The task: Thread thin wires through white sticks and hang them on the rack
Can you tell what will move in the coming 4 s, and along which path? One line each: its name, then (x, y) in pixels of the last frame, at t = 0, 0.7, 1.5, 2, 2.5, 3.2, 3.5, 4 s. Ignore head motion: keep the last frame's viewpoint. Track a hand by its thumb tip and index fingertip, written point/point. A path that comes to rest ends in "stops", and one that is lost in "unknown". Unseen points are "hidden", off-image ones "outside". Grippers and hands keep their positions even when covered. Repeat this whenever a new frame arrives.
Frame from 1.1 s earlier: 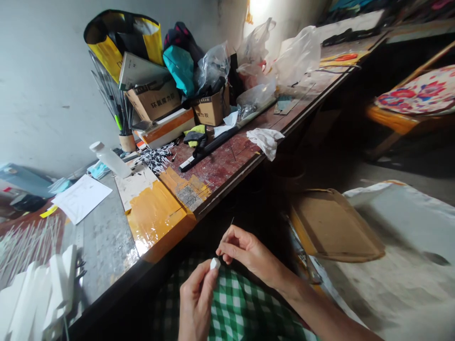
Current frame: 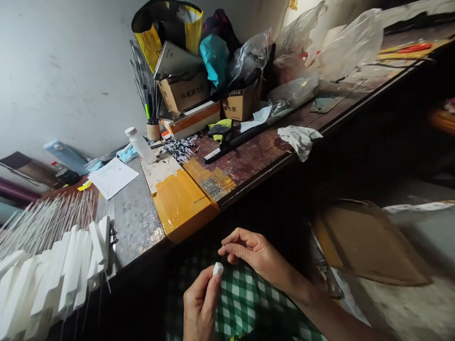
white stick: (218, 271) (216, 270) (178, 281) hidden hidden (112, 317) (113, 314) (116, 312)
left hand: (218, 274)/(221, 267) (219, 276)/(220, 266) (179, 287)/(187, 279) unknown
right hand: (224, 244)/(222, 245) (218, 243)/(223, 249) (179, 229)/(176, 231) (96, 259)/(99, 259) (99, 249)/(89, 258) (120, 247)/(111, 252) (104, 254)/(96, 259) (114, 256)/(105, 261)

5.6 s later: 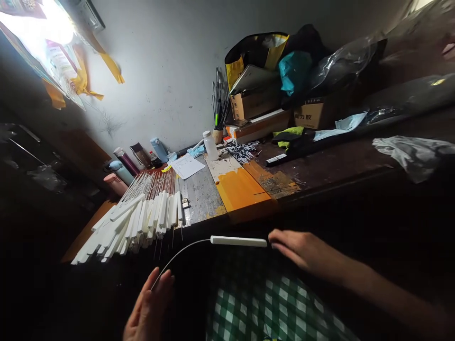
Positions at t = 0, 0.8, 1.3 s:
white stick: (239, 242) (262, 294) (269, 296)
thin wire: hidden (193, 259) (204, 246)
right hand: (276, 244)/(270, 246) (305, 314)/(300, 323) (309, 327)/(315, 338)

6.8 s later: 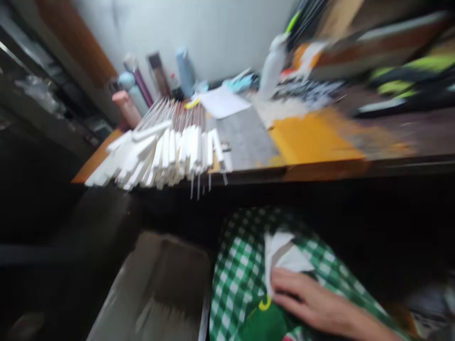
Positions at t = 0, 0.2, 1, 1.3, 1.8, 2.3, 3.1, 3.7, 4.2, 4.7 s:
white cloth rag: (283, 257) (274, 256) hidden hidden hidden hidden (344, 240) stops
translucent plastic bottle with white cap: (272, 68) (272, 68) (272, 68) (272, 68) (274, 67) (275, 60) (316, 122) (330, 120) (321, 123) (309, 117)
right hand: (276, 293)/(279, 302) (280, 296)/(282, 301) (399, 144)/(384, 144) (435, 145)/(418, 149) (446, 140)/(431, 151) (432, 147)/(424, 155) (437, 146)/(406, 151) (431, 150)/(401, 152) (427, 152)/(395, 153) (436, 154)/(403, 155)

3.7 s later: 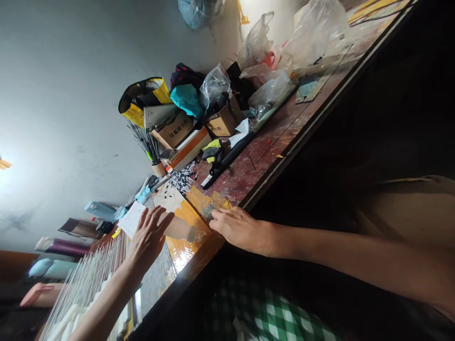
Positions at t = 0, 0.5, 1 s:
left hand: (159, 230)/(173, 215) (161, 233)/(169, 217) (170, 234)/(165, 217)

